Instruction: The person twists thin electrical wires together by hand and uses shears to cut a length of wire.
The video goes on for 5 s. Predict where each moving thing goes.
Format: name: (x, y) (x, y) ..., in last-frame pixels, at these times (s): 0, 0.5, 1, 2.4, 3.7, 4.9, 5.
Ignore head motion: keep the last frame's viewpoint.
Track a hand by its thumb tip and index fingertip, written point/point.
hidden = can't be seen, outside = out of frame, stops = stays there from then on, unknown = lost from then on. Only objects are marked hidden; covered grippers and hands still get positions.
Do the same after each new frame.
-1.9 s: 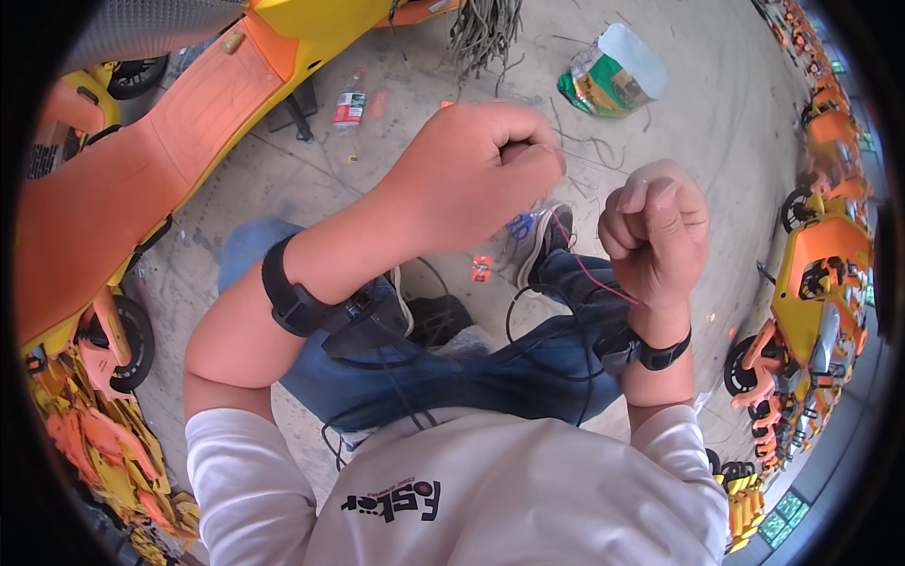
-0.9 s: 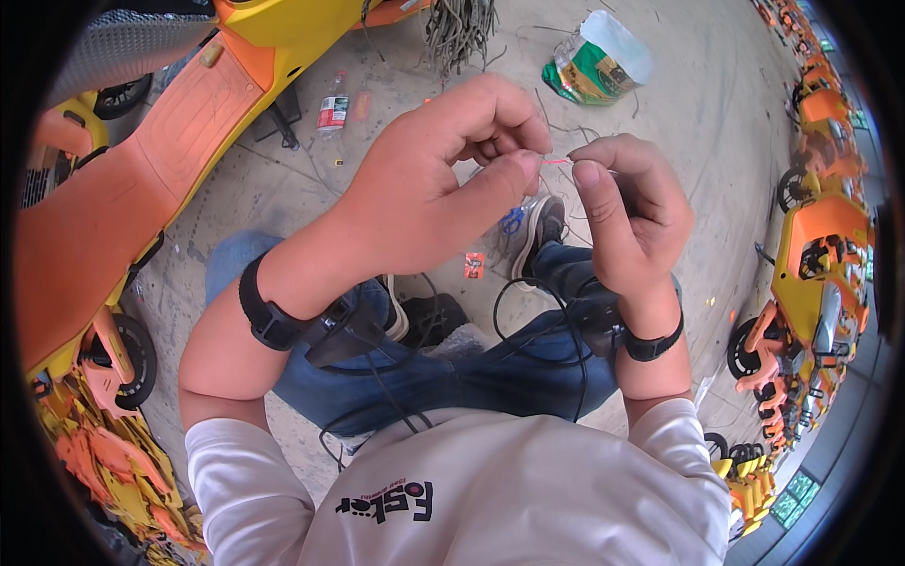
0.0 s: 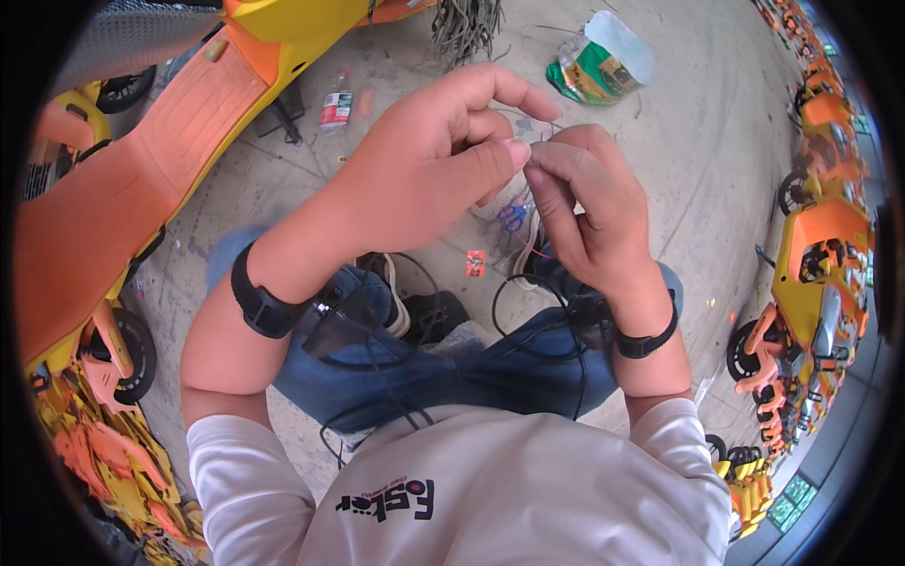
thin red wire: (519, 233) (498, 241) (545, 118) (561, 132) (551, 139) (553, 132) (554, 128)
left hand: (528, 154)/(546, 113) (520, 139)/(535, 107) (523, 122)/(527, 76) (524, 152)/(539, 134) (525, 141)/(529, 136) (467, 78)/(461, 76) (492, 116)/(481, 107)
right hand: (537, 169)/(529, 151) (529, 182)/(522, 165) (551, 171)/(533, 162) (563, 164)/(545, 158) (552, 166)/(545, 153) (557, 163)/(546, 154) (556, 159)/(543, 154)

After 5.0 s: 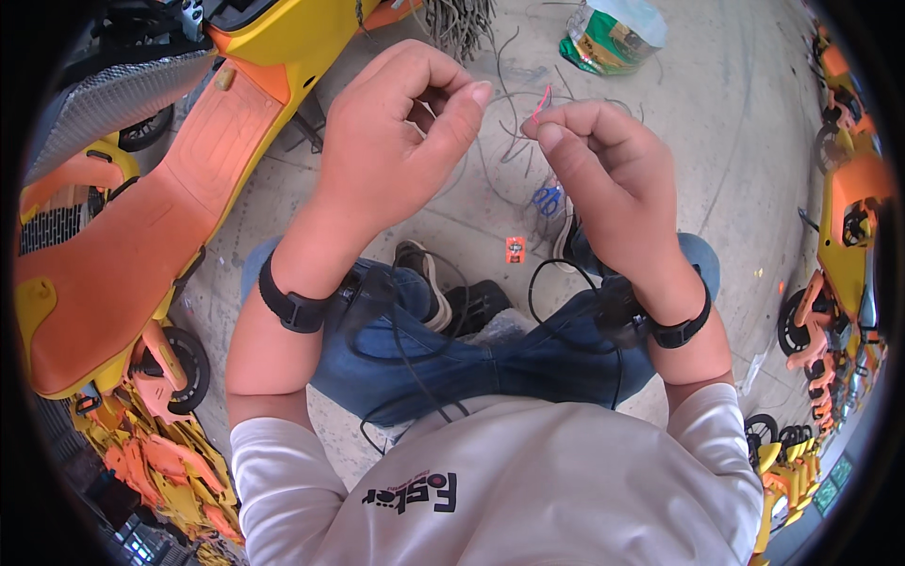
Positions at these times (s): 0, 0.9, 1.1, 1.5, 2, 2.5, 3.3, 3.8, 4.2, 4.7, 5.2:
thin red wire: (542, 105) (531, 119) (552, 99) (541, 126) (542, 136) (539, 105) (520, 150) (529, 109) (515, 146) (528, 108) (532, 100)
left hand: (475, 104)/(462, 97) (506, 117)/(504, 112) (472, 90)/(468, 86) (518, 141)/(524, 112) (512, 133)/(513, 125) (514, 126)/(525, 102) (491, 139)/(497, 130) (489, 132)/(494, 127) (484, 141)/(485, 133) (420, 75)/(420, 73) (500, 134)/(507, 109)
right hand: (548, 136)/(535, 133) (543, 143)/(532, 138) (558, 131)/(546, 124) (560, 133)/(534, 142) (557, 143)/(535, 149) (541, 135)/(531, 129) (527, 150)/(527, 142) (538, 144)/(534, 135) (529, 152)/(523, 139) (547, 139)/(536, 131) (541, 134)/(529, 133)

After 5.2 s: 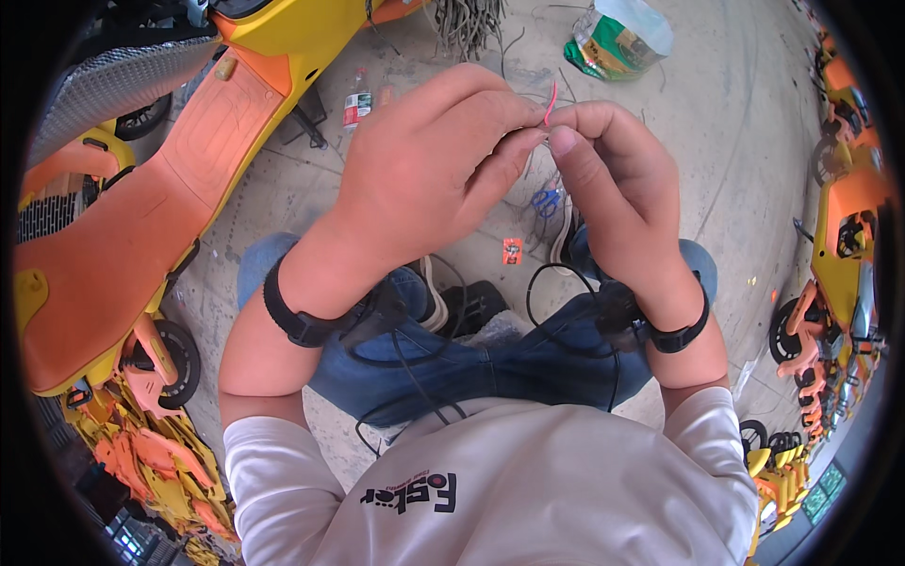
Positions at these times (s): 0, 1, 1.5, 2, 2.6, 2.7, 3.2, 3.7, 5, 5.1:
thin red wire: (550, 105) (539, 125) (534, 125) (537, 121) (536, 129) (538, 125) (537, 124) (529, 110) (520, 59) (519, 55)
left hand: (516, 137)/(526, 112) (509, 141)/(512, 136) (475, 110)/(467, 100) (509, 143)/(519, 125) (496, 143)/(501, 141) (503, 147)/(502, 140) (521, 146)/(510, 142) (493, 103)/(482, 140) outside outside
right hand: (557, 139)/(544, 138) (545, 154)/(542, 145) (546, 150)/(534, 150) (548, 155)/(539, 148) (550, 162)/(538, 157) (551, 162)/(537, 157) (554, 168)/(539, 164) (574, 169)/(549, 170) (577, 130)/(549, 137) (576, 125)/(546, 129)

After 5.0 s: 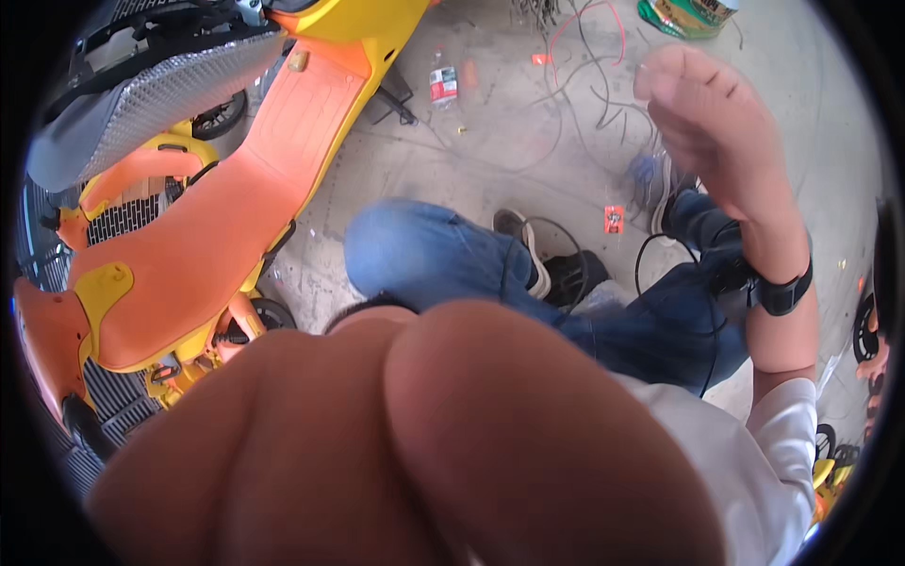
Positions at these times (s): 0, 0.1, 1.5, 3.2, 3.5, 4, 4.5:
thin red wire: (587, 11) (586, 8) (606, 115) (603, 80) (597, 102) (610, 77) (607, 75)
left hand: outside outside (589, 133)/(592, 67) (575, 84)/(575, 53) (578, 100)/(568, 96) (599, 96)/(583, 60) (602, 87)/(591, 74)
right hand: (659, 81)/(632, 90) (657, 76)/(628, 82) (622, 124)/(613, 129) (643, 84)/(627, 99) (625, 100)/(619, 96) (627, 61)/(614, 79) (622, 76)/(606, 89)

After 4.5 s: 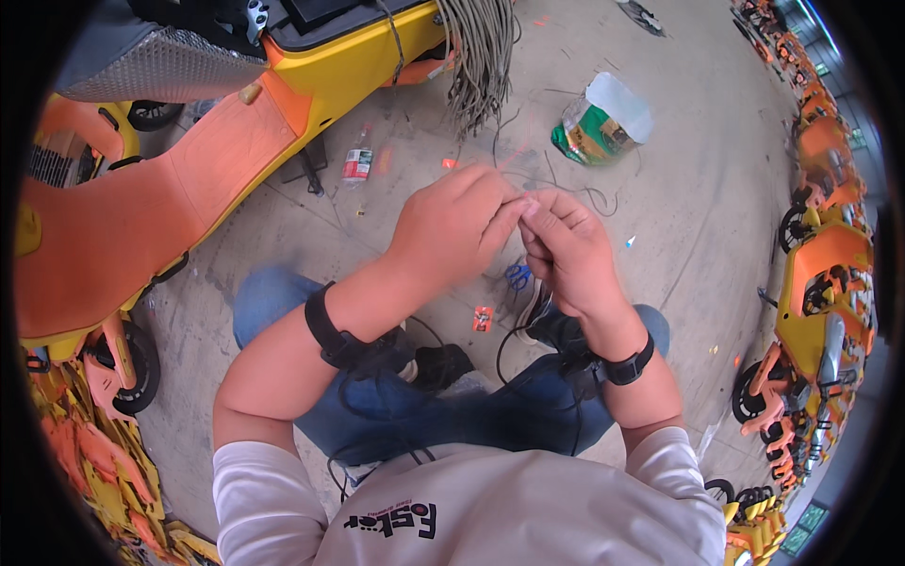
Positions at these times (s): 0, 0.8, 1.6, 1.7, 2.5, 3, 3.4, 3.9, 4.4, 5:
thin red wire: (520, 198) (496, 175) (527, 181) (525, 184) (547, 146) (532, 202) (531, 207) (550, 201) (521, 163) (540, 186)
left hand: (514, 207)/(508, 196) (473, 166)/(473, 178) (505, 202)/(495, 203) (504, 200)/(493, 201) (482, 198)/(485, 196) (507, 211)/(518, 193) (508, 217)/(514, 204) (518, 287)/(513, 315) (482, 177)/(504, 143) (513, 186)/(534, 201)
right hand: (531, 201)/(515, 209) (510, 200)/(496, 211) (522, 203)/(516, 206) (526, 204)/(521, 206) (582, 176)/(565, 186) (550, 202)/(540, 210) (549, 200)/(543, 216) (577, 176)/(539, 165) (561, 168)/(537, 179) (652, 166)/(628, 210)

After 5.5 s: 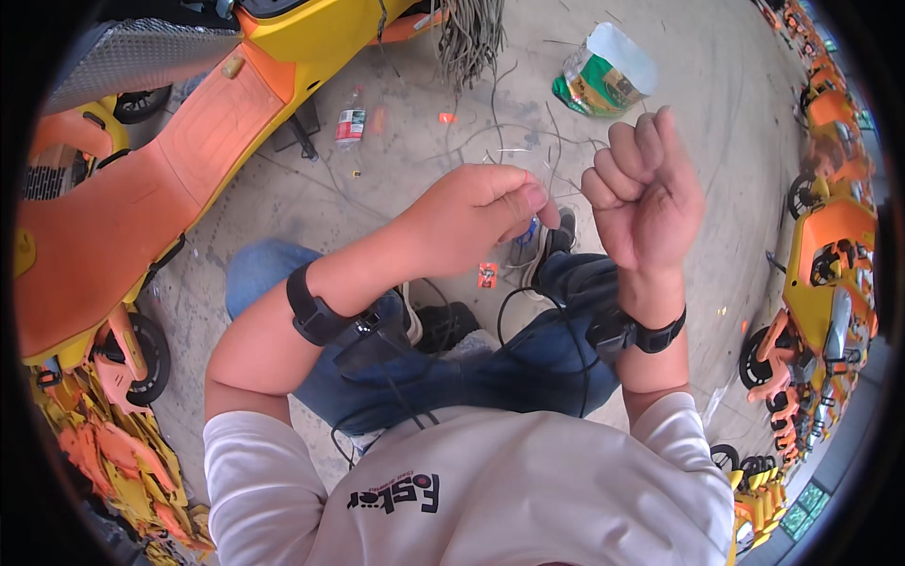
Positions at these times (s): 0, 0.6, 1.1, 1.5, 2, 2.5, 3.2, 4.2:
thin red wire: (530, 156) (536, 169) (469, 71) (494, 137) (484, 144) (499, 109) (515, 126) (507, 167)
left hand: (540, 193)/(542, 224) (542, 191)/(544, 233) (388, 67)/(458, 91) (461, 117)/(480, 114) (440, 86)/(480, 112) (473, 119)/(468, 79) (486, 180)/(488, 169) (482, 185)/(489, 179)
right hand: (672, 111)/(656, 162) (672, 115)/(661, 162) (665, 105)/(641, 135) (540, 173)/(528, 125) (518, 202)/(494, 205) (530, 166)/(511, 167) (522, 188)/(511, 170) (524, 195)/(511, 196)

